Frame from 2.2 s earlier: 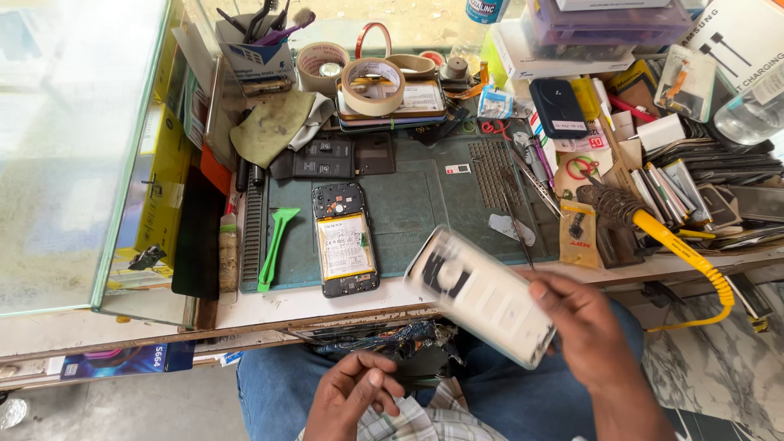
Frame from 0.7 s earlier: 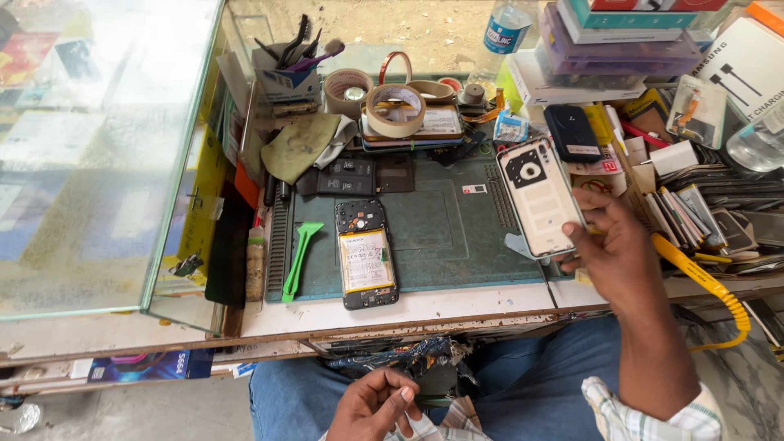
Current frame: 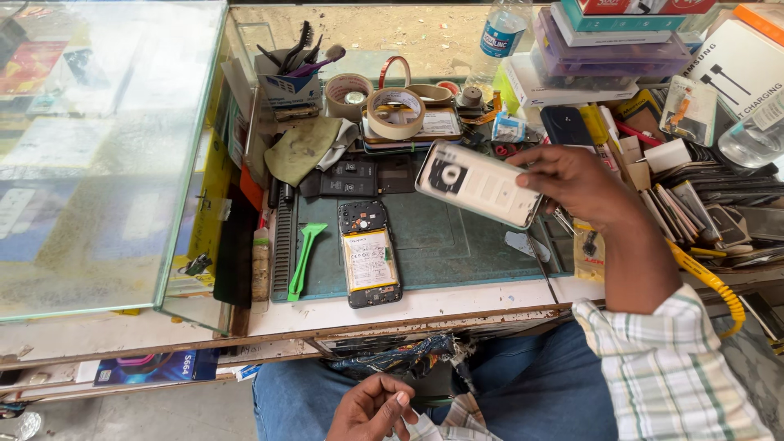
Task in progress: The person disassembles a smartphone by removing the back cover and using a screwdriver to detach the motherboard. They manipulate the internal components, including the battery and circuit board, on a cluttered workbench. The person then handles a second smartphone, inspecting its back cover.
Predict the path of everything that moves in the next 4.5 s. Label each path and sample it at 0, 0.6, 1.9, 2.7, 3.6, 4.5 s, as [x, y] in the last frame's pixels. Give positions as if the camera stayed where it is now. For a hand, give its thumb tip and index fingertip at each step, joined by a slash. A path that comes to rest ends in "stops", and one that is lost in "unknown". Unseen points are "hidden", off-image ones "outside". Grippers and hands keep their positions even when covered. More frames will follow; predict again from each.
phone back cover with cream inside: [479, 185] [542, 200] [387, 179] stops
opened smartphone with exposed battery: [369, 252] [369, 252] [369, 252] [369, 252] [378, 254] [416, 259]
grey precision screwdriver: hidden hidden hidden hidden [565, 167] [475, 246]
left hand: [401, 392]/[407, 396] [409, 401]/[412, 404] [395, 394]/[399, 396] [405, 322]/[373, 289] [397, 296]/[331, 228] [396, 298]/[414, 209]
right hand: [520, 182]/[511, 167] [570, 218]/[566, 210] [453, 148]/[459, 133] [553, 175]/[552, 174] [563, 183]/[571, 159] [469, 258]/[489, 214]

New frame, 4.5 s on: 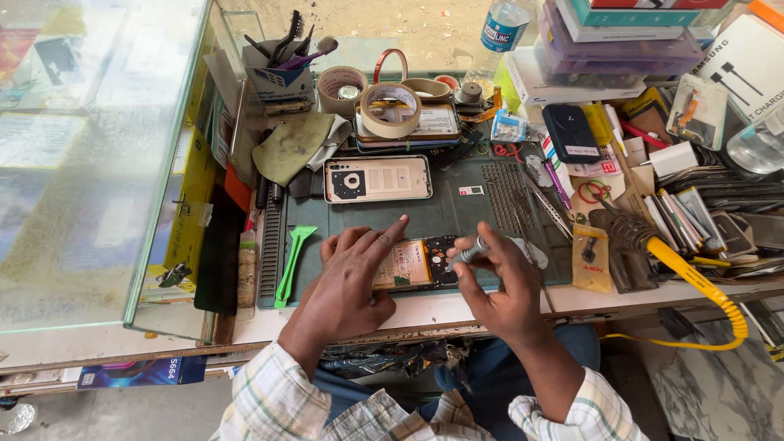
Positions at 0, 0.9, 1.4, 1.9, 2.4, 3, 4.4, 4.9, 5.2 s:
grey precision screwdriver: [467, 255] [455, 265] [449, 259] [449, 258] [449, 258] [459, 258] [452, 265] [446, 267] [440, 265]
left hand: [381, 307]/[402, 213] [403, 288]/[392, 219] [401, 289]/[392, 221] [402, 287]/[394, 220] [402, 288]/[394, 222] [388, 299]/[358, 244] [390, 308]/[362, 247] [393, 311]/[388, 243] [399, 306]/[394, 243]
right hand: [460, 266]/[482, 221] [447, 273]/[464, 242] [441, 276]/[447, 237] [466, 256]/[445, 228] [468, 254]/[448, 224] [457, 268]/[460, 230] [453, 272]/[452, 235] [446, 278]/[446, 242] [436, 276]/[440, 240]

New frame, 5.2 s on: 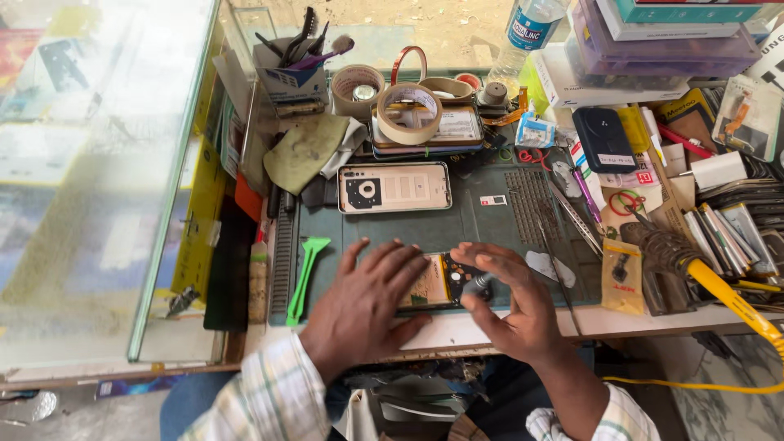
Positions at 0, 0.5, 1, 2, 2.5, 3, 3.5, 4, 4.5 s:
grey precision screwdriver: [475, 285] [477, 275] [478, 277] [483, 268] [505, 220] [492, 181] [474, 154] [516, 239] [518, 268]
left hand: [426, 321]/[423, 254] [431, 312]/[424, 243] [430, 313]/[423, 244] [430, 312]/[424, 241] [435, 310]/[420, 243] [431, 301]/[420, 246] stops
right hand: [468, 295]/[477, 259] [469, 287]/[483, 243] [477, 289]/[485, 244] [484, 285]/[494, 224] [498, 230]/[511, 194] [485, 179]/[496, 163] [467, 153]/[475, 145] [498, 250]/[538, 201] [500, 276]/[531, 240]

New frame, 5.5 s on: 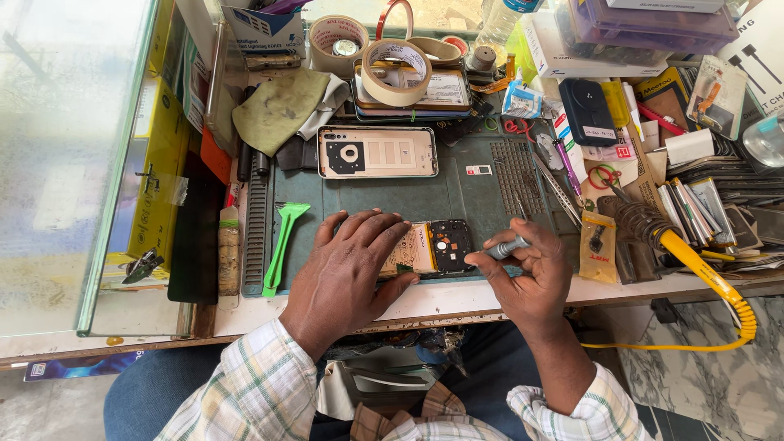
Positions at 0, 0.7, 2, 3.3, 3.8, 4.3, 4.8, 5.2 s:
grey precision screwdriver: [503, 249] [510, 249] [502, 250] [499, 252] [499, 249] [497, 243] [491, 164] [445, 113]
left hand: [412, 279]/[403, 223] [411, 278]/[404, 222] [411, 278]/[404, 223] [405, 265]/[388, 195] [370, 240]/[382, 198] [370, 237]/[377, 197] stops
right hand: [475, 257]/[515, 220] [483, 256]/[511, 208] [518, 256]/[499, 211] [514, 250]/[499, 216] [515, 248]/[497, 212] [495, 261]/[512, 196] [481, 170]/[493, 134] [434, 108]/[442, 102]

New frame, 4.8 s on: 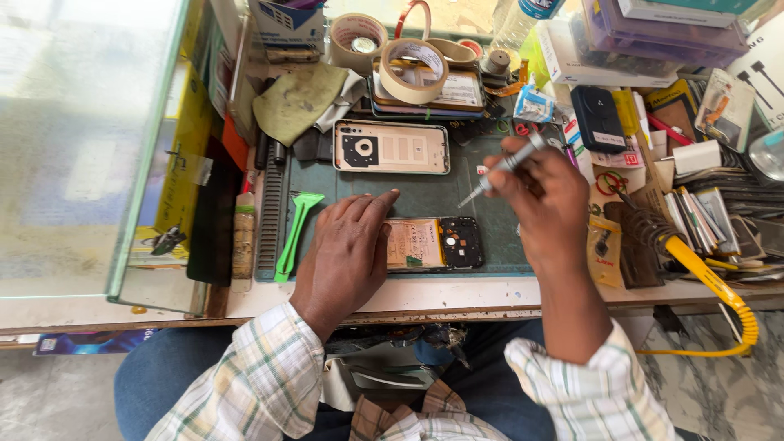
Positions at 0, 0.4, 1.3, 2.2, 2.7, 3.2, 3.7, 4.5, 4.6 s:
grey precision screwdriver: [505, 167] [462, 115] [582, 203] [539, 302] [549, 300] [540, 308] [529, 296] [431, 241] [430, 241]
left hand: [385, 229]/[391, 190] [383, 228]/[388, 188] [404, 240]/[396, 195] [384, 241]/[399, 204] [385, 242]/[399, 203] [385, 251]/[400, 203] [408, 258]/[403, 208] [401, 241]/[398, 216] [400, 240]/[396, 214]
right hand: [495, 171]/[508, 138] [451, 110]/[459, 105] [552, 213]/[565, 200] [527, 304]/[524, 287] [530, 303]/[530, 287] [533, 309]/[525, 294] [514, 296]/[512, 280] [418, 251]/[423, 235] [418, 251]/[422, 234]

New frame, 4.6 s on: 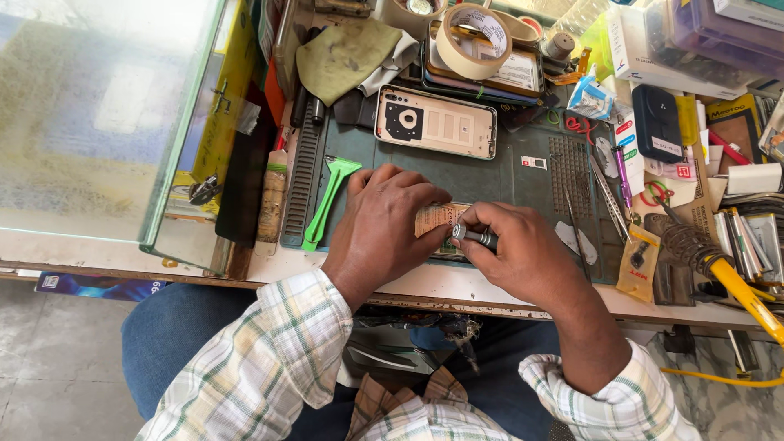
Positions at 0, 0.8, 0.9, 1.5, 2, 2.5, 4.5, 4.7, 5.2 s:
grey precision screwdriver: [473, 235] [503, 202] [523, 202] [573, 237] [561, 236] [550, 230] [520, 220] [539, 224] [549, 224]
left hand: [444, 230]/[443, 201] [438, 228]/[442, 195] [441, 227]/[444, 192] [455, 255]/[452, 199] [464, 262]/[454, 201] [451, 274]/[449, 204] [463, 279]/[448, 207] [467, 278]/[452, 207] [469, 272]/[454, 201]
right hand: [459, 243]/[465, 226] [478, 213]/[482, 208] [498, 212]/[497, 204] [553, 239]/[570, 227] [538, 242]/[559, 229] [529, 236]/[544, 227] [505, 229]/[514, 189] [513, 230]/[520, 189] [534, 236]/[557, 195]

